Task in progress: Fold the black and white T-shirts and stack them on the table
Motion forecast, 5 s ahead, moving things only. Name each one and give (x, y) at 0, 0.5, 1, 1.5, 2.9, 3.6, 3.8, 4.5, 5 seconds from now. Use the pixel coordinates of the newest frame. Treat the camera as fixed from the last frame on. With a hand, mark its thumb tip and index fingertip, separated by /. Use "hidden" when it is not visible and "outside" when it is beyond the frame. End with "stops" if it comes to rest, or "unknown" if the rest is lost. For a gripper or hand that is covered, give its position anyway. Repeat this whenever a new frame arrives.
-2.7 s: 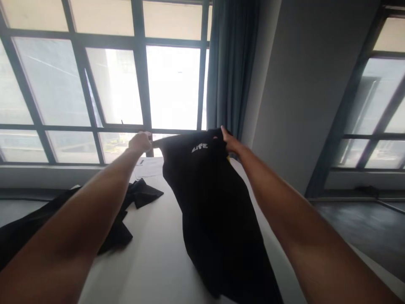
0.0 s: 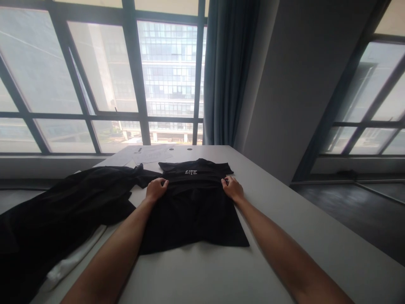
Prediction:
black T-shirt with printed graphics: (194, 201) (193, 202) (198, 206) (199, 210) (193, 205) (182, 207) (181, 206) (194, 204) (206, 205)
left hand: (168, 181)/(167, 182) (169, 200)/(167, 190) (167, 209)/(166, 195) (159, 218)/(163, 197) (159, 167)/(160, 167) (160, 167)/(160, 168) (160, 168)/(159, 168) (166, 160)/(162, 160) (199, 167)/(197, 166)
right hand: (223, 179)/(225, 180) (228, 189)/(227, 184) (239, 204)/(240, 197) (250, 215)/(252, 205) (209, 179)/(210, 180) (181, 167)/(181, 158) (183, 173)/(184, 169) (214, 176)/(214, 175) (214, 177)/(214, 175)

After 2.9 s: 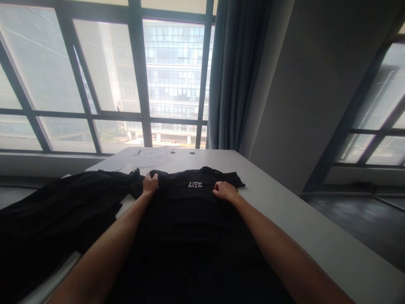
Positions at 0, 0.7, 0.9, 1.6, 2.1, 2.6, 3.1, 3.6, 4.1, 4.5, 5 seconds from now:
black T-shirt with printed graphics: (193, 221) (181, 223) (179, 221) (194, 219) (209, 222) (202, 223) (197, 219) (196, 222) (196, 222) (193, 223) (192, 223)
left hand: (156, 174)/(157, 174) (157, 175)/(157, 175) (157, 175)/(156, 175) (164, 166)/(160, 166) (202, 175)/(200, 174) (187, 195)/(185, 187) (188, 202)/(183, 192) (190, 202)/(182, 196) (190, 201)/(182, 191) (190, 200)/(180, 192) (189, 201)/(178, 193)
right hand: (213, 191)/(215, 191) (181, 174)/(182, 163) (183, 181)/(185, 176) (219, 187)/(219, 186) (219, 188)/(219, 186) (219, 188)/(220, 186) (196, 176)/(197, 176) (194, 173)/(195, 170) (179, 181)/(181, 176) (180, 175)/(183, 172) (177, 172)/(178, 169)

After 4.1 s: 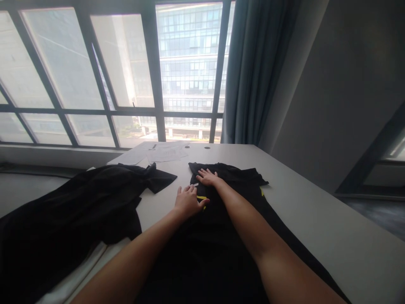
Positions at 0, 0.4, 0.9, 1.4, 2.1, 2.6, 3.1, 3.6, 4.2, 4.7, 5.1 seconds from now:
black T-shirt with printed graphics: (215, 221) (212, 221) (210, 222) (224, 220) (219, 221) (215, 219) (213, 219) (212, 218) (212, 217) (213, 225) (211, 213)
left hand: (209, 199)/(199, 188) (210, 198)/(197, 188) (208, 199)/(196, 189) (209, 197)/(207, 194) (208, 194)/(207, 194) (208, 195)/(206, 195) (207, 195)/(206, 195) (207, 195)/(206, 195) (211, 203)/(208, 193) (209, 201)/(207, 190) (207, 189)/(206, 181)
right hand: (196, 177)/(197, 171) (196, 171)/(199, 168) (193, 167)/(194, 164) (255, 179)/(264, 178) (210, 163)/(211, 161) (210, 183)/(210, 174) (202, 175)/(208, 173) (202, 168)/(203, 170) (216, 169)/(223, 166) (206, 197)/(209, 187) (205, 183)/(209, 178)

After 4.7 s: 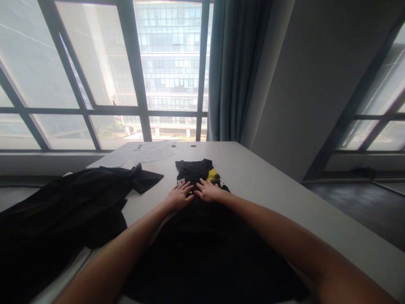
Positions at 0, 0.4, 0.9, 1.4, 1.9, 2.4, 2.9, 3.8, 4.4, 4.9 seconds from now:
black T-shirt with printed graphics: (199, 218) (198, 207) (197, 206) (203, 215) (207, 230) (208, 233) (209, 232) (214, 238) (212, 231) (211, 240)
left hand: (195, 196)/(194, 186) (193, 185)/(192, 177) (193, 189)/(191, 180) (188, 220)/(185, 203) (162, 254)/(165, 243) (173, 267)/(159, 266) (170, 242)/(168, 240) (221, 296)/(219, 265) (203, 295)/(202, 292) (199, 225)/(200, 222)
right hand: (192, 192)/(195, 183) (191, 179)/(195, 175) (196, 183)/(196, 175) (230, 203)/(233, 195) (254, 232)/(249, 217) (253, 242)/(256, 232) (267, 247)/(260, 235) (239, 249)/(230, 236) (240, 239)/(237, 240) (227, 237)/(232, 234)

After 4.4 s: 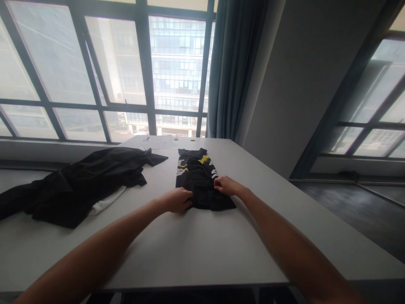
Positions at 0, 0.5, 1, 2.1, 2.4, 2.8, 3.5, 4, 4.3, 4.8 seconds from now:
black T-shirt with printed graphics: (199, 180) (198, 187) (198, 186) (199, 188) (199, 189) (200, 188) (198, 188) (200, 183) stops
left hand: (190, 203)/(190, 204) (191, 176)/(192, 178) (185, 173)/(188, 173) (205, 170)/(203, 170) (206, 168)/(202, 170) (202, 165)/(200, 168) (199, 183)/(197, 174) (209, 216)/(207, 207) (208, 210)/(207, 211) (210, 212)/(207, 214)
right hand: (216, 188)/(215, 189) (208, 186)/(212, 186) (209, 176)/(211, 178) (212, 175)/(212, 179) (210, 176)/(211, 181) (209, 177)/(210, 182) (203, 184)/(204, 178) (213, 196)/(219, 194) (212, 203)/(214, 201) (214, 187)/(214, 188)

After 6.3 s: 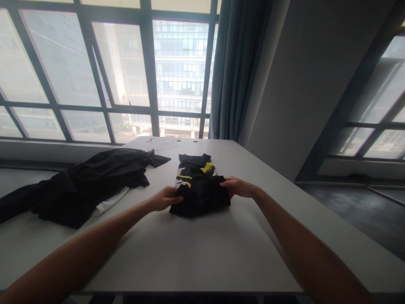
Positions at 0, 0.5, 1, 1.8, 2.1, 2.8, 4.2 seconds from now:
left hand: (184, 200)/(184, 201) (182, 172)/(181, 171) (181, 175)/(178, 167) (175, 177)/(178, 171) (179, 178)/(177, 172) (178, 198)/(181, 189) (178, 194)/(178, 191)
right hand: (219, 186)/(215, 188) (220, 169)/(217, 169) (213, 175)/(217, 168) (219, 181)/(215, 180) (215, 182)/(217, 178) (216, 179)/(215, 164) unknown

